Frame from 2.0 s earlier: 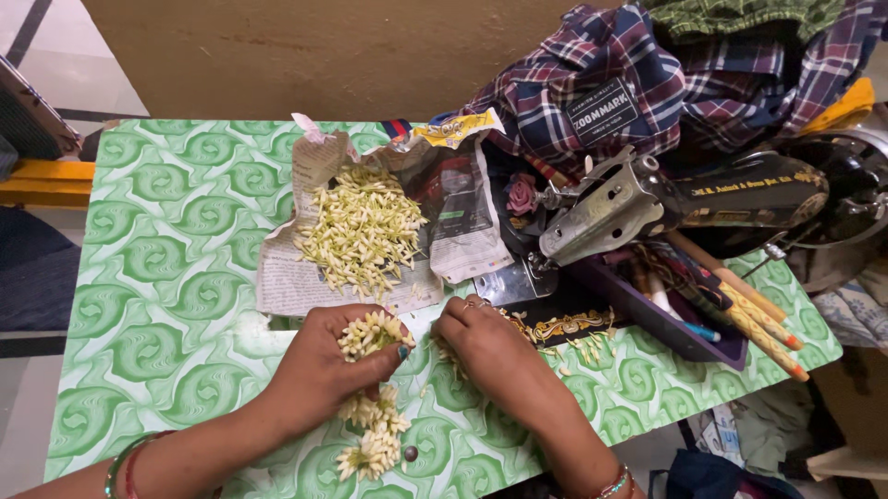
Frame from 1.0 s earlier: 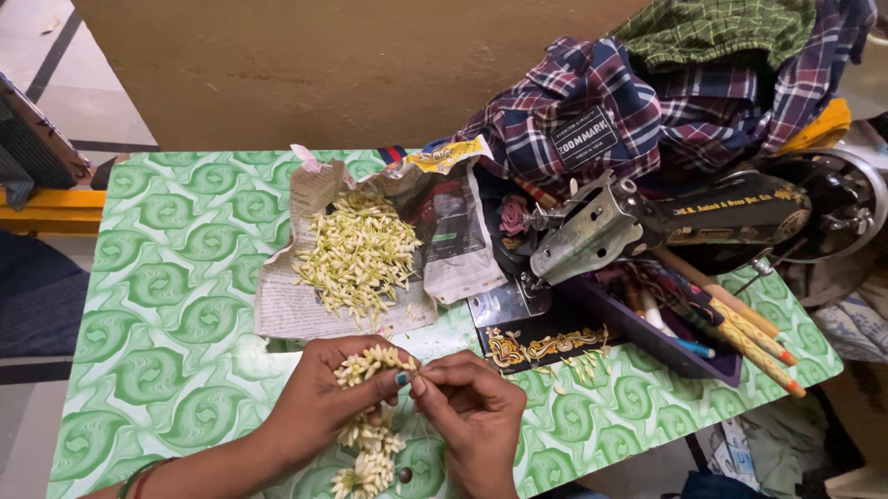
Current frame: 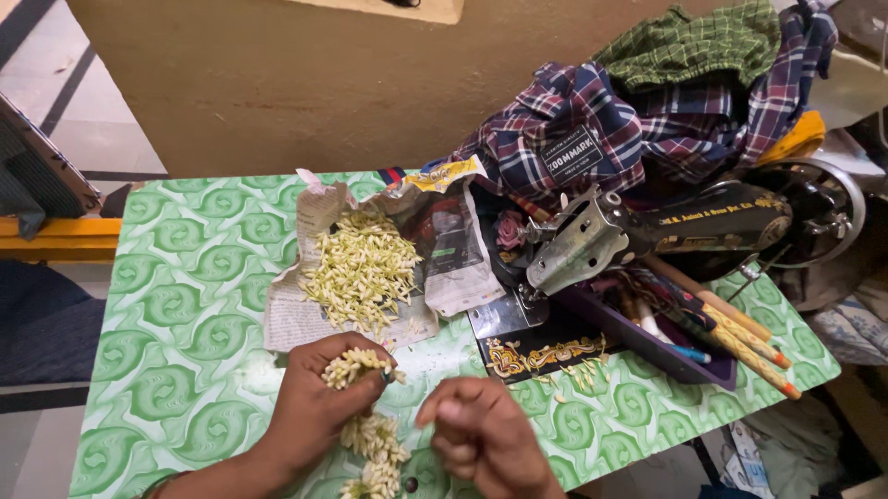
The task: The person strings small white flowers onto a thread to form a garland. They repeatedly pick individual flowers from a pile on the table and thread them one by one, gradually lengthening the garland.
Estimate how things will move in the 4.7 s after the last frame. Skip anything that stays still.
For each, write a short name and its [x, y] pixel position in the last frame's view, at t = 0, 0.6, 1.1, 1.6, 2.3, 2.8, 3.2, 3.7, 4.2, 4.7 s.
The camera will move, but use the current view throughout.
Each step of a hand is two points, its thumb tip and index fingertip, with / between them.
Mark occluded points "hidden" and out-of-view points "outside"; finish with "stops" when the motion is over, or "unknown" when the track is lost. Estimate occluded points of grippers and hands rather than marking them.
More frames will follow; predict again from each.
white flower garland: [368, 423] [376, 428] [376, 434] [370, 438] [372, 435] [374, 432] [362, 420] [370, 437] [375, 446] [375, 439]
left hand: [382, 378]/[389, 371] [406, 388]/[417, 389] [404, 395]/[410, 387] [405, 402]/[402, 403] [400, 389]/[412, 395] [401, 375]/[409, 386] [382, 350]/[392, 345] [403, 389]/[415, 385] [410, 420]/[408, 413] [409, 410]/[406, 402]
right hand: [450, 410]/[434, 427] [463, 364]/[468, 365] [449, 370]/[458, 337] [412, 394]/[416, 381] [429, 388]/[415, 386] [429, 384]/[440, 361] [573, 369]/[576, 363] [552, 459]/[551, 422] [467, 384]/[474, 381] [452, 385]/[460, 380]

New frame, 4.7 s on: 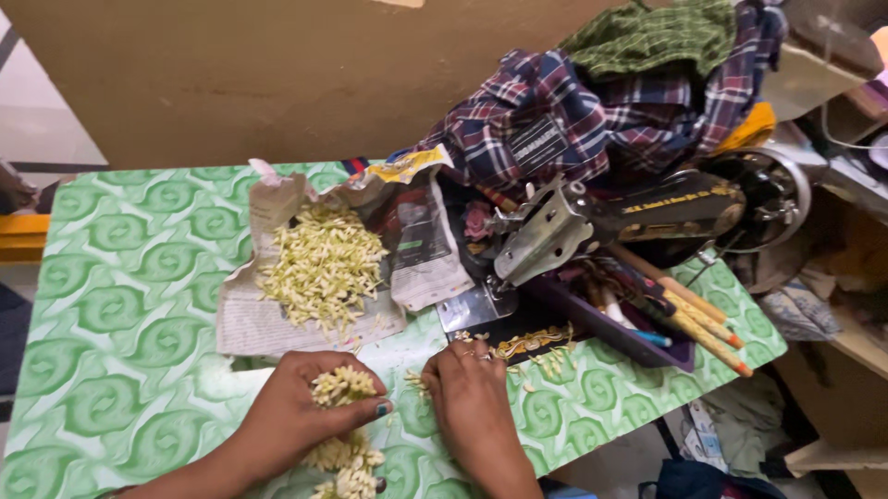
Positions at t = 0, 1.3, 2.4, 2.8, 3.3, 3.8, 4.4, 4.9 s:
small bunch of white flower buds: [419, 381] [392, 394] [389, 388] [394, 389] [387, 386] hidden hidden hidden
small bunch of white flower buds: hidden hidden hidden hidden hidden [465, 377] [423, 389] [426, 381]
left hand: [380, 407]/[377, 399] [380, 398]/[391, 389] [374, 391]/[385, 391] [379, 399]/[390, 390] [375, 390]/[381, 395] [375, 386]/[375, 395] [377, 398]/[383, 399] [379, 393]/[385, 393]
right hand: [424, 379]/[432, 374] [401, 400]/[400, 387] [400, 395]/[401, 388] [397, 400]/[402, 391] [396, 404]/[393, 388] [480, 383]/[481, 366] [434, 402]/[438, 388] [430, 396]/[430, 373]

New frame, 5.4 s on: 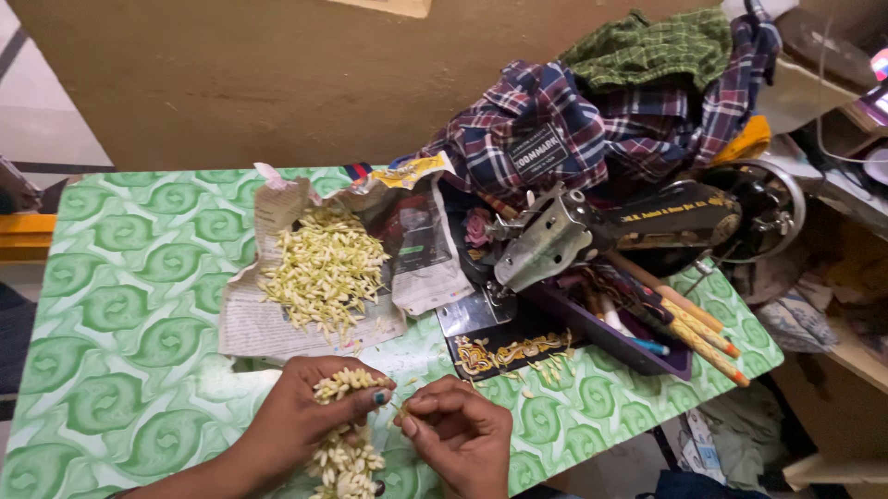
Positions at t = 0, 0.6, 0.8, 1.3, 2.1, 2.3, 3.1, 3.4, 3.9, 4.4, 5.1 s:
small bunch of white flower buds: [400, 413] [389, 399] [387, 398] hidden hidden hidden hidden hidden hidden hidden hidden
left hand: [378, 396]/[387, 395] [376, 399]/[386, 396] [374, 399]/[384, 393] [374, 396]/[377, 398] [380, 397]/[399, 399] [382, 393]/[391, 383] [384, 411]/[384, 414] [381, 410]/[390, 400] [370, 406]/[399, 390] [360, 384]/[376, 389] [381, 442]/[385, 433]
right hand: [409, 421]/[415, 407] [397, 412]/[399, 396] [394, 413]/[394, 396] [423, 388]/[416, 396] [427, 366]/[428, 367] [460, 376]/[446, 389] [394, 396]/[396, 384] [407, 402]/[400, 400] [401, 437]/[377, 421] [421, 412]/[421, 390] [449, 394]/[454, 382]

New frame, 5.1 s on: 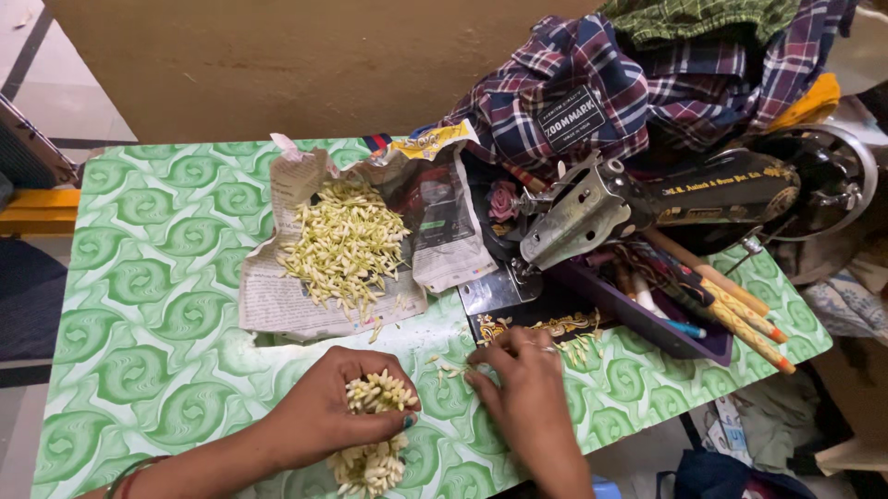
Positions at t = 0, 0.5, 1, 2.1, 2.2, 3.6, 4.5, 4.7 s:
white flower garland: [372, 434] [370, 438] [368, 434] [363, 419] [363, 419] [365, 420] [362, 416] [367, 422]
small bunch of white flower buds: [452, 369] [449, 365] [440, 361] [471, 362] [474, 361] [410, 372] hidden hidden
left hand: [404, 422]/[407, 412] [402, 420]/[407, 408] [404, 411]/[407, 404] [393, 364]/[392, 374] [392, 367]/[395, 374] [394, 378]/[405, 375] [384, 366]/[387, 362] [385, 376]/[399, 374]
right hand: [472, 375]/[478, 363] [456, 375]/[464, 368] [447, 368]/[453, 363] [479, 376]/[484, 370] [487, 371]/[493, 366] [419, 387]/[422, 375] [459, 380]/[447, 398] [419, 396]/[413, 408]

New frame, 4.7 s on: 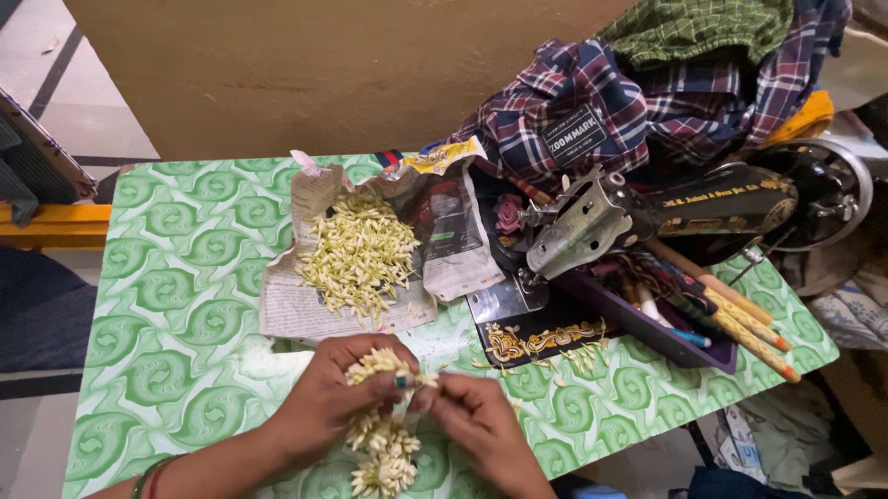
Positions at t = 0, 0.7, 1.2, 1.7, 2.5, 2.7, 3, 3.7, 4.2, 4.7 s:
white flower garland: [380, 424] [382, 426] [386, 433] [382, 435] [388, 439] [386, 445] [381, 447] stops
left hand: [397, 379]/[410, 378] [416, 387]/[412, 384] [417, 408]/[424, 397] [419, 408]/[418, 388] [424, 436]/[447, 391] [422, 440]/[445, 386] [422, 435]/[439, 374] [413, 425]/[434, 359] [415, 429]/[435, 355] [406, 431]/[428, 356]
right hand: [429, 401]/[423, 413] [514, 380]/[497, 396] [445, 380]/[448, 350] [427, 402]/[417, 388] [450, 418]/[460, 412] [442, 416]/[448, 408] [436, 412]/[431, 398] [428, 414]/[435, 405] [429, 412]/[430, 400] [426, 414]/[411, 396]

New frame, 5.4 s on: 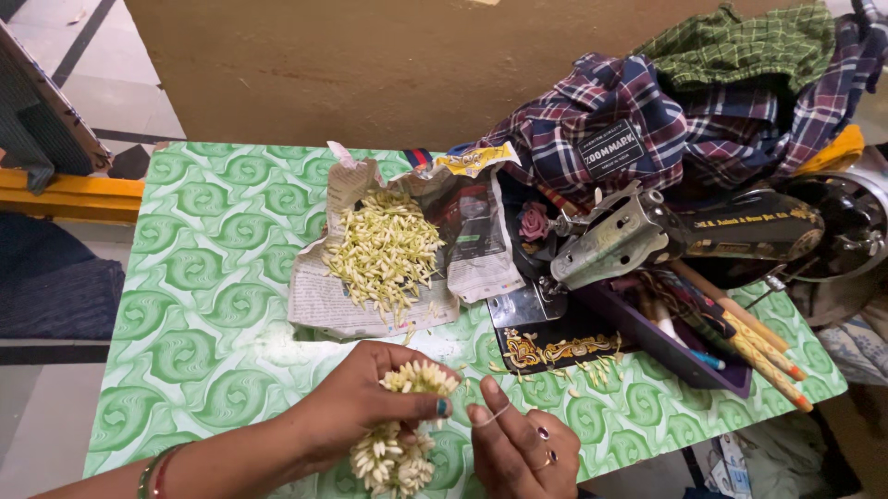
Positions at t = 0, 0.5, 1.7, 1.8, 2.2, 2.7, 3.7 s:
white flower garland: [398, 428] [385, 416] [390, 438] [390, 437] [392, 438] [393, 437] [371, 395]
small bunch of white flower buds: hidden hidden [574, 389] [578, 388] [546, 416] [521, 406] hidden
left hand: [447, 406]/[456, 390] [408, 353]/[417, 352] [426, 400]/[436, 393] [425, 398]/[435, 391] [427, 402]/[430, 397] [427, 403]/[428, 399] [395, 390]/[395, 386]
right hand: [477, 409]/[479, 401] [597, 427]/[600, 411] [582, 381]/[584, 370] [586, 384]/[587, 374] [563, 419]/[562, 414] [524, 405]/[525, 401] outside

